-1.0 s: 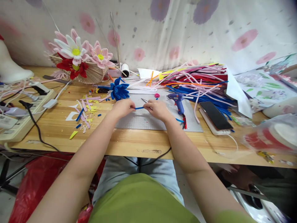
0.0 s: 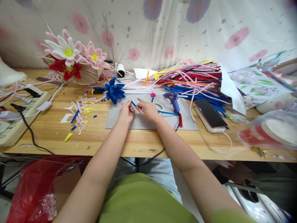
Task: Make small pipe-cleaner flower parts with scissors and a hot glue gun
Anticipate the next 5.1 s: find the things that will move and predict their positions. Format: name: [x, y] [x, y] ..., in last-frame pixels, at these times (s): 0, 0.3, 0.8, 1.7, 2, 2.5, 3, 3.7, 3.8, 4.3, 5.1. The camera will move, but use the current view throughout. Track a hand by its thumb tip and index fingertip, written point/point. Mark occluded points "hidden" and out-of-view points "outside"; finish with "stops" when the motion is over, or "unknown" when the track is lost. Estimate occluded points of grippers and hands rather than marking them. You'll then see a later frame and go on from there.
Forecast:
long blue pipe cleaner: [138, 108] [139, 109] [138, 110] [138, 98] [136, 92] [137, 98] [135, 113] [147, 87] [147, 89] [149, 113] [147, 125]
left hand: [130, 99]/[130, 102] [133, 109]/[131, 108] [131, 112]/[128, 113] [115, 96]/[115, 100] [121, 99]/[120, 103] [121, 98]/[120, 103] [130, 101]/[127, 105] [136, 107]/[133, 108] [136, 107]/[133, 109] [138, 110]/[136, 111] [128, 101]/[126, 104]
right hand: [137, 107]/[136, 109] [140, 109]/[137, 111] [136, 109]/[135, 111] [143, 104]/[144, 110] [135, 102]/[133, 103] [131, 108]/[129, 107] [128, 104]/[129, 104] [171, 52]/[163, 57] [166, 60]/[161, 61] [133, 107]/[136, 108] [130, 107]/[132, 111]

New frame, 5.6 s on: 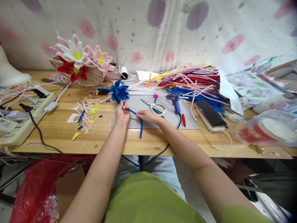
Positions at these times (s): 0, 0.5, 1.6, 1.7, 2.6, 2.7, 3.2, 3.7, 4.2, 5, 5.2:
long blue pipe cleaner: [136, 115] [137, 105] [131, 108] [130, 108] [147, 96] [147, 96] [135, 110] [133, 110] [134, 101] [135, 109] [130, 108]
left hand: [123, 99]/[124, 101] [125, 100]/[125, 101] [135, 108]/[136, 106] [134, 108]/[136, 107] [138, 109]/[137, 110] [138, 107]/[136, 108] [121, 98]/[119, 101] [122, 97]/[121, 101] [124, 98]/[124, 103] [134, 104]/[133, 104] [133, 108]/[135, 107]
right hand: [136, 115]/[138, 120] [146, 104]/[145, 104] [132, 108]/[131, 108] [133, 109]/[131, 109] [163, 77]/[164, 77] [164, 78]/[164, 78] [144, 107]/[145, 107] [136, 114]/[135, 112] [133, 108]/[133, 106] [133, 105]/[133, 102] [130, 108]/[129, 109]

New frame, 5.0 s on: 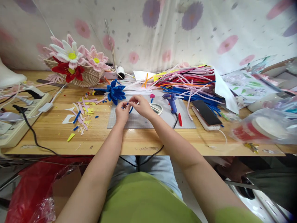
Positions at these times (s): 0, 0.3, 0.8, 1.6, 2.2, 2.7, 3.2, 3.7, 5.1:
long blue pipe cleaner: [131, 109] [126, 108] hidden hidden [130, 102] [132, 101] [141, 100] [139, 107] [134, 110]
left hand: [130, 104]/[129, 105] [130, 108]/[131, 107] [133, 110]/[132, 109] [133, 109]/[133, 111] [135, 107]/[134, 102] [138, 108]/[136, 108] [141, 111]/[138, 112] [142, 112]/[138, 112] [134, 109]/[132, 110]
right hand: [129, 105]/[129, 103] [126, 109]/[125, 110] [131, 111]/[130, 113] [128, 111]/[126, 112] [130, 97]/[133, 97] [137, 88]/[136, 88] [146, 84]/[146, 87] [139, 100]/[136, 97] [131, 108]/[134, 111]

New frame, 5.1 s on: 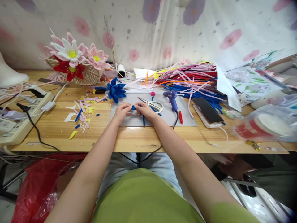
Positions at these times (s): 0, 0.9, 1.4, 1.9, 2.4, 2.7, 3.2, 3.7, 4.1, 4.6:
long blue pipe cleaner: [134, 108] [131, 114] [138, 111] [133, 114] [139, 114] [133, 111] [131, 106] [133, 108] [134, 104] [134, 111]
left hand: [135, 107]/[132, 108] [130, 100]/[130, 104] [137, 109]/[135, 109] [131, 102]/[129, 105] [137, 107]/[134, 108] [133, 103]/[130, 106] [130, 102]/[129, 104] [134, 105]/[131, 106] [134, 99]/[131, 103] [136, 108]/[134, 109]
right hand: [131, 106]/[135, 109] [129, 104]/[130, 109] [136, 111]/[137, 114] [130, 107]/[132, 110] [136, 110]/[137, 113] [131, 108]/[132, 110] [131, 106]/[133, 109] [132, 108]/[134, 110] [133, 103]/[134, 104] [134, 110]/[136, 112]

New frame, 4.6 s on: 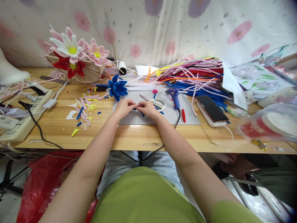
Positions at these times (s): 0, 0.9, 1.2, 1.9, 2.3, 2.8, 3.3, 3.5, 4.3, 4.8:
long blue pipe cleaner: [135, 109] [136, 102] [136, 108] [132, 104] [133, 103] [132, 105] [131, 103] [128, 101] [131, 103] [131, 103]
blue hot glue gun: [174, 95] [174, 95] [174, 95] [174, 95] [174, 95] [174, 95] [174, 95] [174, 95] [178, 93] [158, 93]
left hand: [137, 106]/[136, 107] [135, 98]/[133, 103] [137, 106]/[135, 106] [131, 99]/[128, 103] [133, 99]/[129, 103] [133, 102]/[131, 107] [131, 101]/[128, 106] [129, 99]/[126, 104] [131, 100]/[128, 106] [132, 100]/[128, 106]
right hand: [136, 108]/[137, 110] [134, 104]/[137, 104] [136, 110]/[138, 110] [129, 104]/[133, 106] [131, 103]/[133, 107] [134, 106]/[135, 107] [135, 108]/[137, 107] [152, 100]/[153, 102] [171, 98]/[173, 97] [153, 99]/[154, 101]

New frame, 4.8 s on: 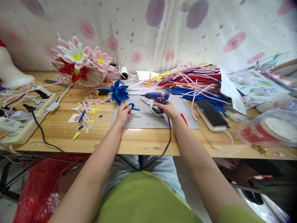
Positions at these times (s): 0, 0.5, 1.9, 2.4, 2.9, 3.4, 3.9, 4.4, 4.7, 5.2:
blue hot glue gun: [159, 98] [154, 107] [152, 108] [158, 104] [160, 97] [177, 93] [178, 99] stops
white-handled scissors: [154, 108] [154, 108] [154, 108] [154, 108] [153, 104] [156, 99] stops
right hand: [154, 103]/[155, 105] [149, 112]/[150, 110] [147, 114]/[147, 110] [153, 109]/[154, 106] [156, 100]/[156, 100] [170, 96]/[172, 96] [174, 103]/[177, 101] [168, 113]/[175, 112] [136, 113]/[139, 113] [137, 108]/[139, 111]

